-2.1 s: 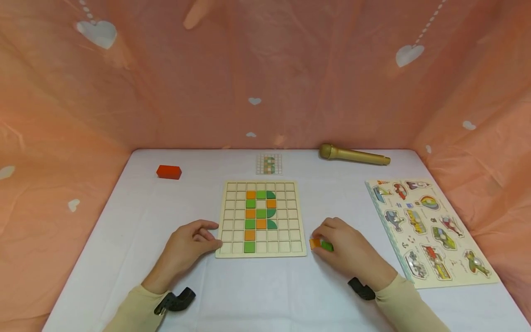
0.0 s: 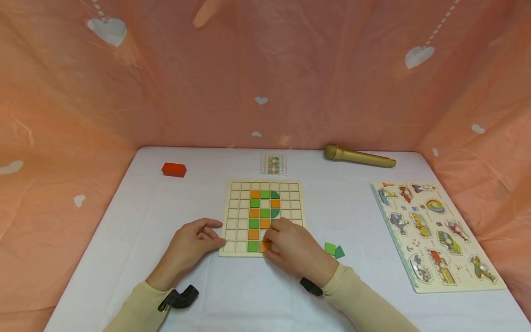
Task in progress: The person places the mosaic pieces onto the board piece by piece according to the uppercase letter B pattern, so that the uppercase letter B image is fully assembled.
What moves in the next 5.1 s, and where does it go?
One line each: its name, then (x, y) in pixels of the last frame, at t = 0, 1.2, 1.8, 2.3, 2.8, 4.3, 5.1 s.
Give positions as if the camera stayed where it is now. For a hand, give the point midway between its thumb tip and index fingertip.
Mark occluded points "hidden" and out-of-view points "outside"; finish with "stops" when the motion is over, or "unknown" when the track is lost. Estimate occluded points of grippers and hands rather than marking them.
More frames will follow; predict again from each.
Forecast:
light green square mosaic tile: (329, 249) (329, 249) (330, 248) (330, 246) (328, 247) (275, 235) (276, 235)
right hand: (263, 247) (263, 247) (290, 241) (325, 249) (327, 250) (275, 236) (276, 237)

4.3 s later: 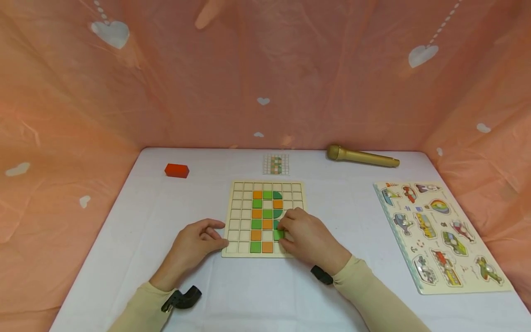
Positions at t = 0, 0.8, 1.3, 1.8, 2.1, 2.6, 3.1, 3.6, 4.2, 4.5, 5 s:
dark green quarter-circle mosaic tile: (342, 253) (342, 253) (342, 253) (342, 253) (343, 256) (334, 268) (331, 268) (326, 262) (296, 246) (281, 245) (279, 245)
right hand: (278, 237) (278, 238) (301, 232) (332, 240) (340, 244) (332, 258) (331, 266) (322, 264) (292, 249) (277, 246) (275, 247)

